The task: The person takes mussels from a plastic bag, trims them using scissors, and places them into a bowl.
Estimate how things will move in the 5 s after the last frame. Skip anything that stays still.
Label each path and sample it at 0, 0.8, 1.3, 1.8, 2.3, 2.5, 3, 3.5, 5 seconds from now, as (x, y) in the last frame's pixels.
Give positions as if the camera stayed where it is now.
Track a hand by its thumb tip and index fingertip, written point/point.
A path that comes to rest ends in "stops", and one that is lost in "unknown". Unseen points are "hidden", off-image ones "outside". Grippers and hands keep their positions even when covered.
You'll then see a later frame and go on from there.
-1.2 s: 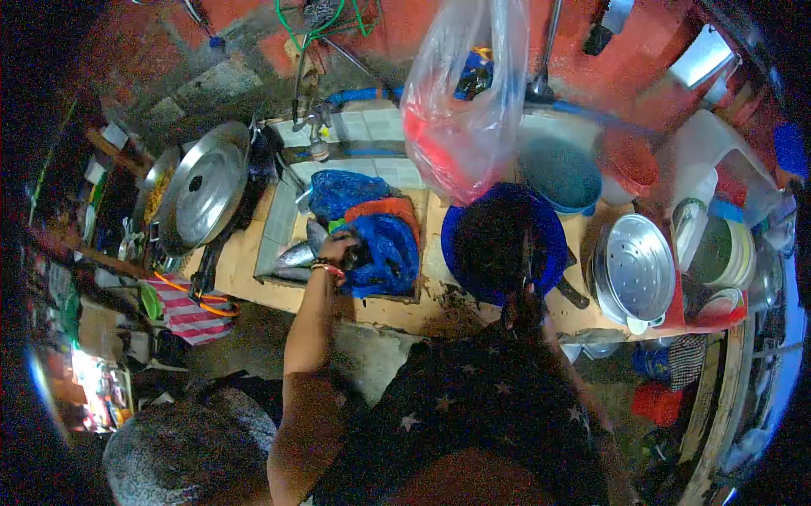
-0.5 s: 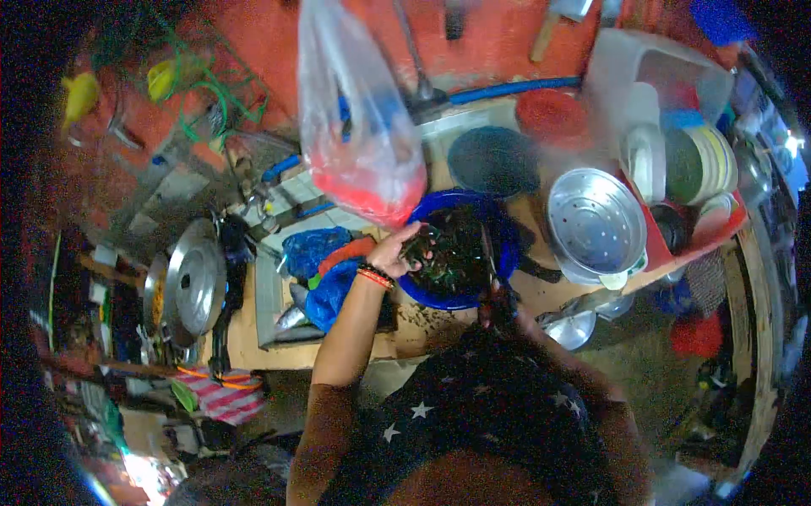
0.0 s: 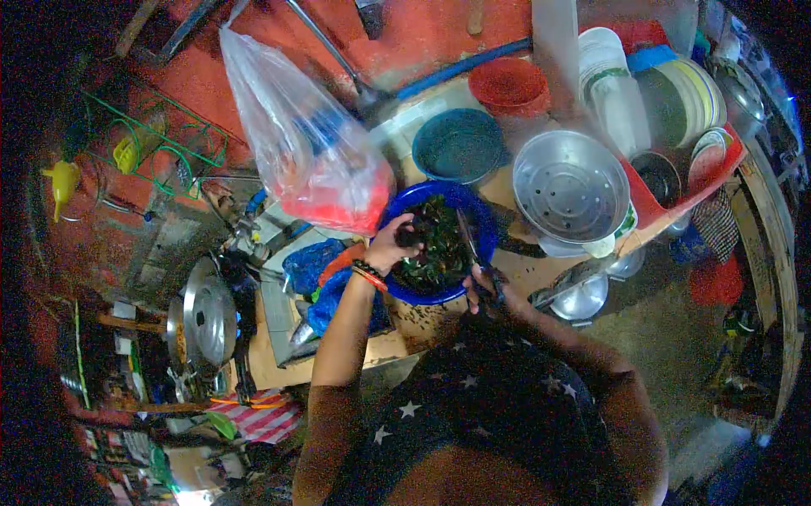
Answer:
scissors: (476, 257) (475, 262) (469, 269) (471, 271) (476, 260) (472, 262) (477, 262) (442, 293) (440, 290)
dark green mussels: (408, 237) (410, 246) (419, 248) (430, 270) (454, 282) (452, 282) (445, 279) (400, 249) (394, 247)
left hand: (418, 250)/(414, 215) (414, 255)/(413, 232) (425, 255)/(417, 238) (439, 271)/(430, 265) (450, 291)/(451, 283) (446, 290)/(447, 286) (434, 284)/(435, 283) (389, 255)/(390, 253) (384, 245)/(382, 246)
right hand: (478, 264)/(467, 286) (474, 273)/(469, 288) (468, 280)/(466, 297) (462, 289)/(467, 297) (460, 296)/(474, 276) (488, 272)/(471, 274) (485, 277)/(471, 274) (443, 312)/(451, 314) (443, 309)/(450, 313)

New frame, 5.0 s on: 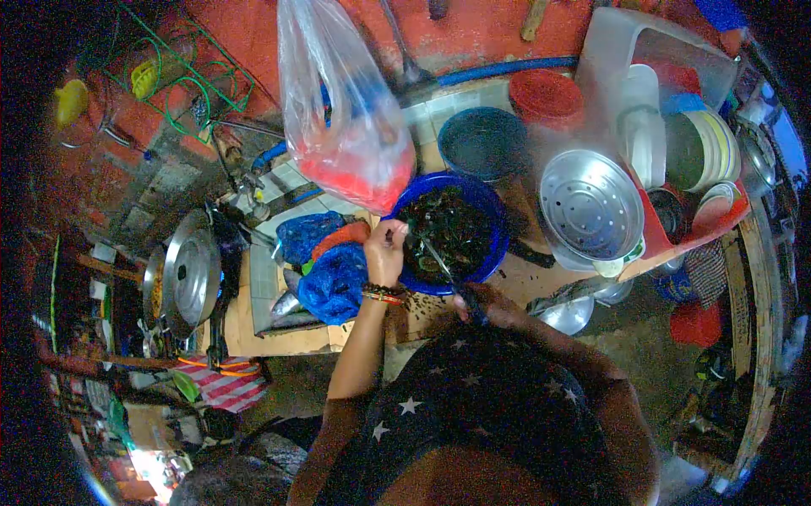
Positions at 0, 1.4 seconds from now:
dark green mussels: (413, 230) (429, 244)
left hand: (404, 226)/(401, 226) (432, 236)/(429, 237)
right hand: (455, 301)/(458, 306) (471, 287)/(468, 302)

